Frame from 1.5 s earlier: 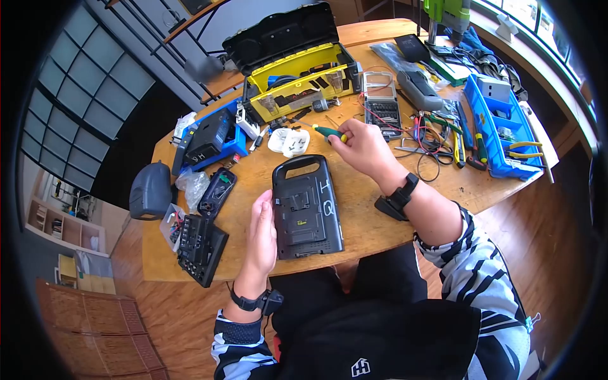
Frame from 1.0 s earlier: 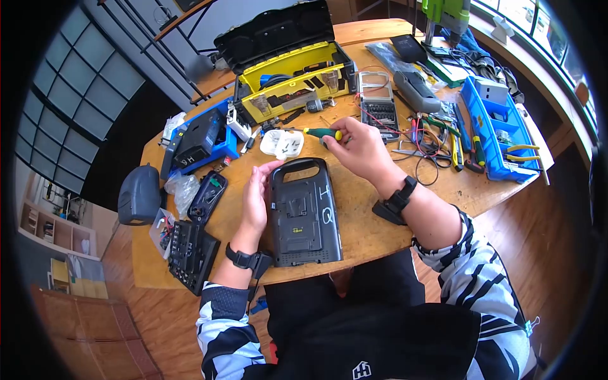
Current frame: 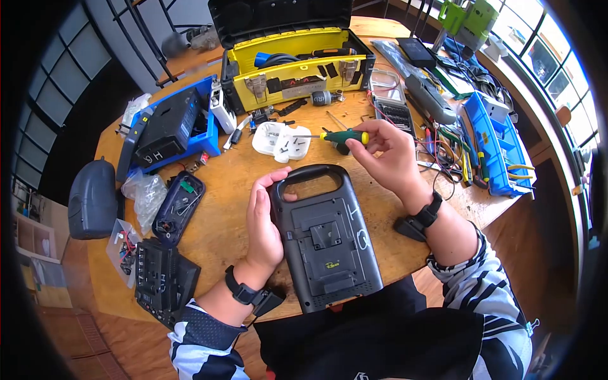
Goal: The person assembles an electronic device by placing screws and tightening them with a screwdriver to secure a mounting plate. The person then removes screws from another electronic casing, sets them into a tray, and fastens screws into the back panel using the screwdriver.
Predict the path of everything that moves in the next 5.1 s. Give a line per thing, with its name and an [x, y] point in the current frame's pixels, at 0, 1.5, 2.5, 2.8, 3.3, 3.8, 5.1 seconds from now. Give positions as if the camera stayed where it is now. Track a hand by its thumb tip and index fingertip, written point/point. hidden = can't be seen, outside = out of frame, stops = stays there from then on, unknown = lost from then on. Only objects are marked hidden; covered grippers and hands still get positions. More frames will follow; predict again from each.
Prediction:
green and yellow screwdriver: [333, 137] [327, 148] [328, 147] [343, 136] [380, 133] stops
right hand: [349, 143]/[357, 132] [338, 159]/[344, 140] [339, 159]/[342, 138] [355, 138]/[363, 124] [387, 125]/[392, 113] [365, 138]/[379, 126] [367, 138]/[381, 127]

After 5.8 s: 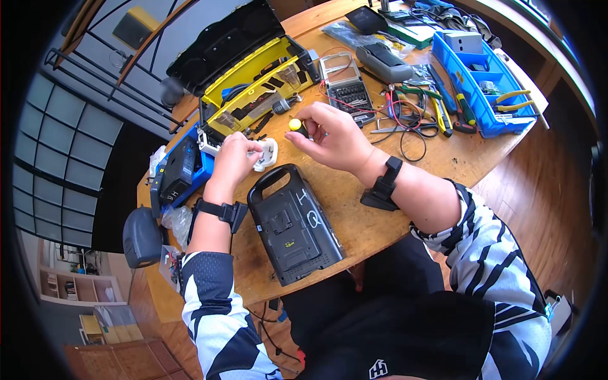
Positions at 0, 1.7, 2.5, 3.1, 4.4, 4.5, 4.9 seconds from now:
left hand: [258, 157]/[259, 150] [261, 159]/[263, 152] [277, 202]/[280, 196] stops

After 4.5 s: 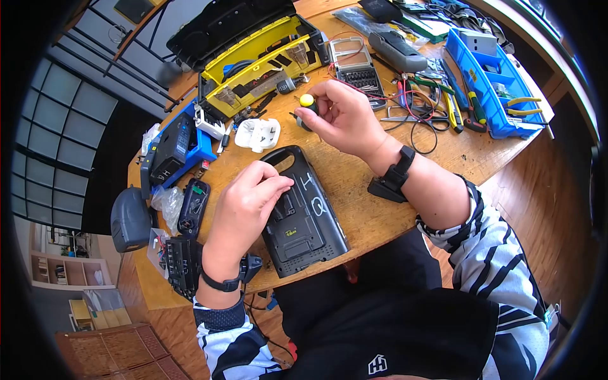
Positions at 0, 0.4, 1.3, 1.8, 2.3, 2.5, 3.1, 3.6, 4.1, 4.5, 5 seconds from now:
green and yellow screwdriver: [310, 105] [310, 106] [309, 107] [270, 127] [240, 164] [236, 147] [241, 147] [243, 150] [243, 150] [243, 159] [235, 155]
left hand: [282, 189]/[287, 181] [283, 190]/[286, 182] [256, 165]/[254, 152] [264, 182]/[259, 159] [282, 184]/[281, 176] [284, 183]/[282, 178] [282, 182]/[277, 180] [282, 182]/[277, 180] [282, 184]/[277, 178] stops
right hand: [299, 113]/[312, 100] [299, 114]/[312, 100] [298, 116]/[309, 100] [244, 119]/[267, 95] [224, 158]/[224, 123] [236, 156]/[237, 129] [245, 154]/[246, 130] [249, 157]/[248, 131] [250, 158]/[242, 134] [241, 171]/[225, 139] [237, 158]/[216, 143]

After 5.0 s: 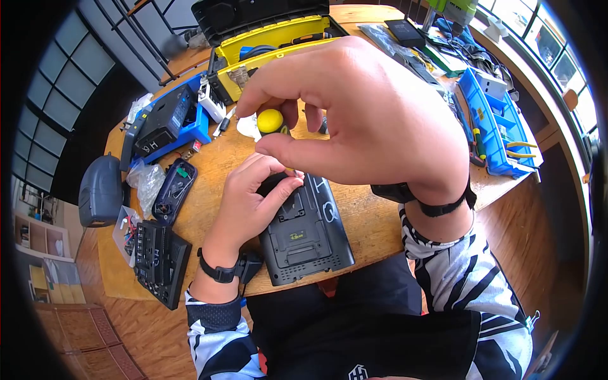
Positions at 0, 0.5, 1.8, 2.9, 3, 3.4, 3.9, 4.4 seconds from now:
green and yellow screwdriver: [278, 131] [281, 134] [284, 161] hidden hidden [269, 134] [275, 142] [268, 146]
left hand: [301, 185]/[291, 175] [306, 210]/[295, 182] [308, 199]/[297, 184] [301, 189]/[297, 168] [297, 184]/[297, 167] [299, 176]/[296, 163] [296, 180]/[294, 166] [296, 180]/[291, 166]
right hand: [280, 135]/[258, 110] [287, 135]/[263, 115] [290, 139]/[265, 121] [279, 146]/[235, 134] [278, 149]/[230, 134] [261, 146]/[262, 110] [274, 151]/[260, 127] [275, 155]/[255, 138]

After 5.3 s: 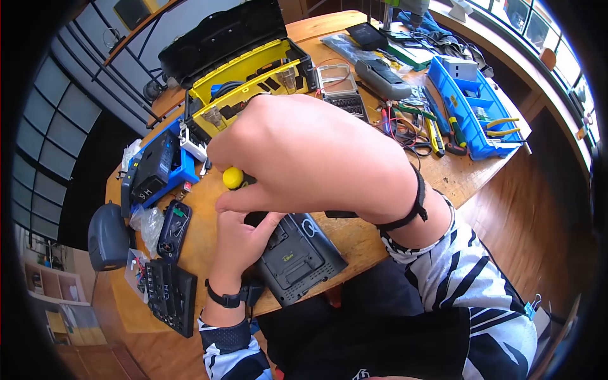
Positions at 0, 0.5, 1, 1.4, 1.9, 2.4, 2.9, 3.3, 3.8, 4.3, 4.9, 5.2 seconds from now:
green and yellow screwdriver: [240, 180] [238, 181] [237, 179] [237, 171] [239, 187] [244, 197] [238, 182] [226, 187] [237, 183] stops
left hand: [284, 212]/[277, 197] [278, 213]/[273, 200] [280, 212]/[275, 203] [284, 210]/[271, 206] [279, 211]/[279, 204] [280, 206]/[275, 206] [273, 209]/[275, 201] [279, 219]/[269, 195] [295, 244]/[272, 206] [274, 212]/[272, 201] [277, 213]/[274, 204] [279, 209]/[273, 201]
right hand: [231, 200]/[252, 167] [243, 200]/[239, 167] [242, 201]/[243, 176] [228, 193]/[227, 155] [244, 197]/[228, 175] [228, 178]/[219, 149] [231, 189]/[217, 162] [231, 196]/[227, 179] [244, 172]/[227, 168] [237, 201]/[213, 177] [235, 193]/[221, 178] [228, 195]/[228, 185]

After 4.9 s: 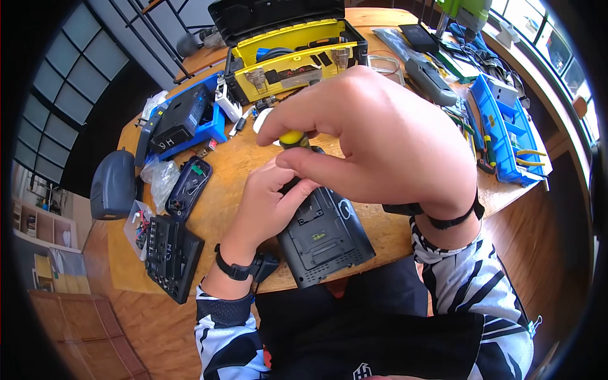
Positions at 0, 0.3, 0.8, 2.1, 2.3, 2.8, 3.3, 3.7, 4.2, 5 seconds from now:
green and yellow screwdriver: [297, 142] [295, 144] [292, 147] [310, 153] [309, 163] [302, 150] [298, 160] [300, 159] [294, 160] [286, 163]
left hand: [318, 188]/[314, 177] [319, 183]/[313, 174] [313, 184]/[313, 170] [313, 200]/[306, 169] [312, 198]/[304, 172] [328, 256]/[316, 170] [330, 261]/[310, 172] [328, 261]/[312, 171] [328, 265]/[318, 167] [329, 231]/[309, 180]
right hand: [298, 152]/[283, 133] [287, 154]/[286, 143] [283, 156]/[274, 133] [286, 129]/[300, 139] [288, 132]/[310, 163] [274, 101]/[297, 155] [264, 115]/[291, 159] [267, 117]/[288, 157] [247, 106]/[244, 151] [245, 109]/[263, 162]

